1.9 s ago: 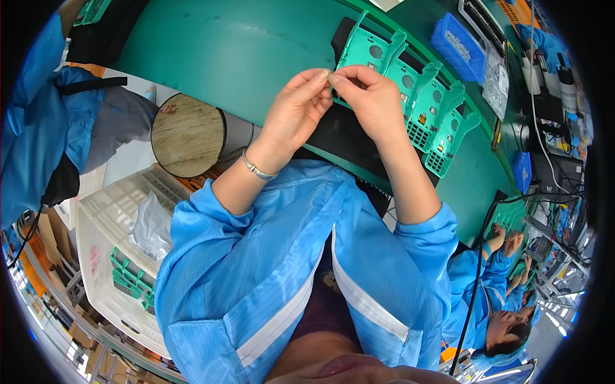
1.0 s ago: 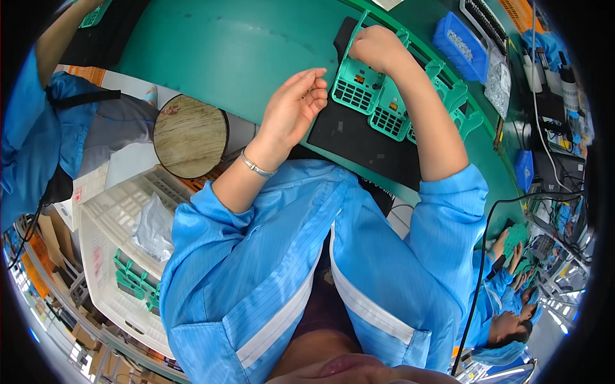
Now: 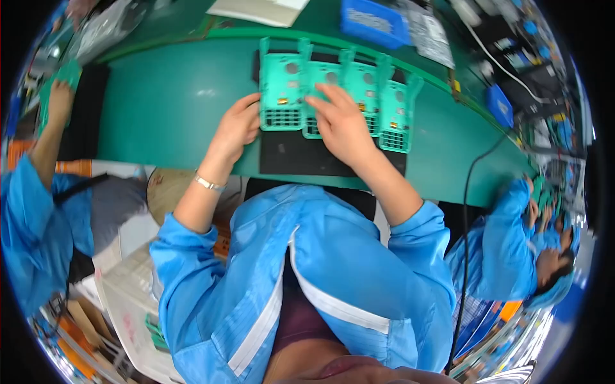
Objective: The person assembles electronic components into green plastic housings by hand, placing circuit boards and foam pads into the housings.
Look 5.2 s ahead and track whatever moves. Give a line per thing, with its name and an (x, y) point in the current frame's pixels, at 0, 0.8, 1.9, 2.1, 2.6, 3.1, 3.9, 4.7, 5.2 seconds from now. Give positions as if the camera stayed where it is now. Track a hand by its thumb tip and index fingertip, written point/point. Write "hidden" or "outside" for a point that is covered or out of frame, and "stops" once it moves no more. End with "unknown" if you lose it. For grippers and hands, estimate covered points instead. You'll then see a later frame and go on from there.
black foam mat with four green housings: (332, 120) (320, 110) (330, 121) (325, 118) (353, 118) (288, 103) stops
black foam mat with four green housings: (75, 108) (75, 108) (75, 108) (75, 108) (75, 108) (132, 107) (151, 107) stops
handful of small clear plastic parts: hidden hidden hidden hidden hidden hidden (216, 6) (140, 94) (135, 102)
left hand: (255, 104)/(260, 96) (248, 92)/(258, 85) (261, 114)/(268, 100) (265, 116)/(269, 99) (214, 73)/(228, 69) (87, 98)/(91, 99) (105, 96)/(111, 91) (132, 81)/(148, 77) (125, 90)/(148, 83)
right hand: (322, 115)/(311, 100) (302, 103)/(302, 89) (412, 134)/(418, 131) (406, 143)/(417, 140) (390, 130)/(395, 117) (287, 37)/(283, 28) (215, 4)/(218, 4) (134, 89)/(133, 83) (136, 98)/(137, 95)

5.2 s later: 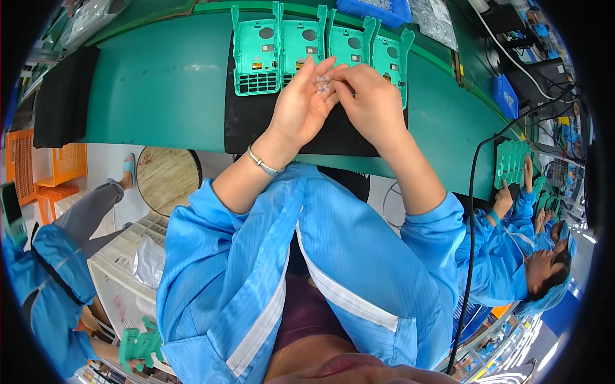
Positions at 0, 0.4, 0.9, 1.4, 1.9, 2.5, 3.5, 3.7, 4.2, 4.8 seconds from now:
handful of small clear plastic parts: (324, 85) (326, 94) (315, 103) (312, 89) (309, 80) (302, 84) (297, 97) (283, 94) (279, 89) (278, 86)
left hand: (306, 59)/(334, 62) (323, 73)/(342, 70) (318, 83)/(333, 80) (311, 79)/(317, 79) (305, 72)/(312, 71) (296, 74)/(304, 71) (295, 81)/(308, 69) (278, 79)/(293, 75) (276, 79)/(287, 71) (274, 78)/(281, 75)
right hand: (341, 83)/(339, 79) (364, 75)/(363, 73) (383, 62)/(383, 66) (379, 60)/(378, 61) (390, 74)/(380, 59) (335, 88)/(330, 79) (343, 52)/(347, 55) (342, 52)/(344, 54) (341, 54)/(344, 55) (340, 58)/(344, 59)

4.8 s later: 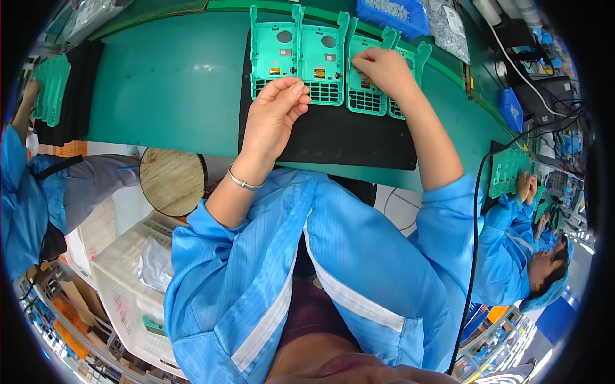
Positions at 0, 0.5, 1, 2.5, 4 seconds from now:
handful of small clear plastic parts: (297, 94) (293, 85) (291, 84) (242, 95) (251, 84)
left hand: (294, 86)/(300, 83) (286, 79)/(294, 75) (282, 80)/(292, 76) (236, 89)/(246, 83) (240, 84)/(245, 76)
right hand: (356, 68)/(359, 68) (369, 78)/(357, 65) (324, 89)/(318, 80) (319, 52)/(320, 52) (280, 84)/(272, 74)

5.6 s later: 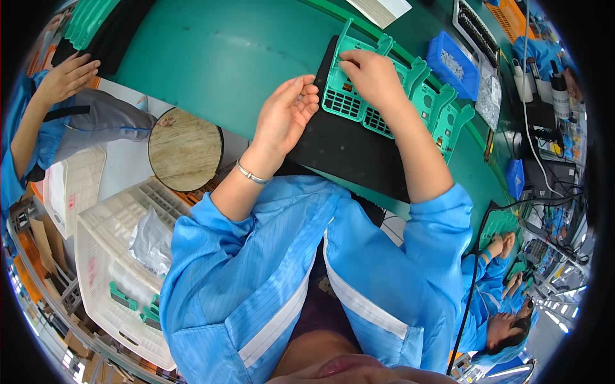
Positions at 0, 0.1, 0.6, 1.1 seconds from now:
black foam mat with four green housings: (377, 127) (377, 127) (377, 127) (381, 140)
left hand: (298, 79)/(312, 78) (296, 77)/(310, 77) (303, 81)/(312, 78) (311, 94)/(317, 87)
right hand: (345, 63)/(344, 58) (349, 75)/(341, 62) (414, 107)/(413, 87) (454, 162)/(459, 155)

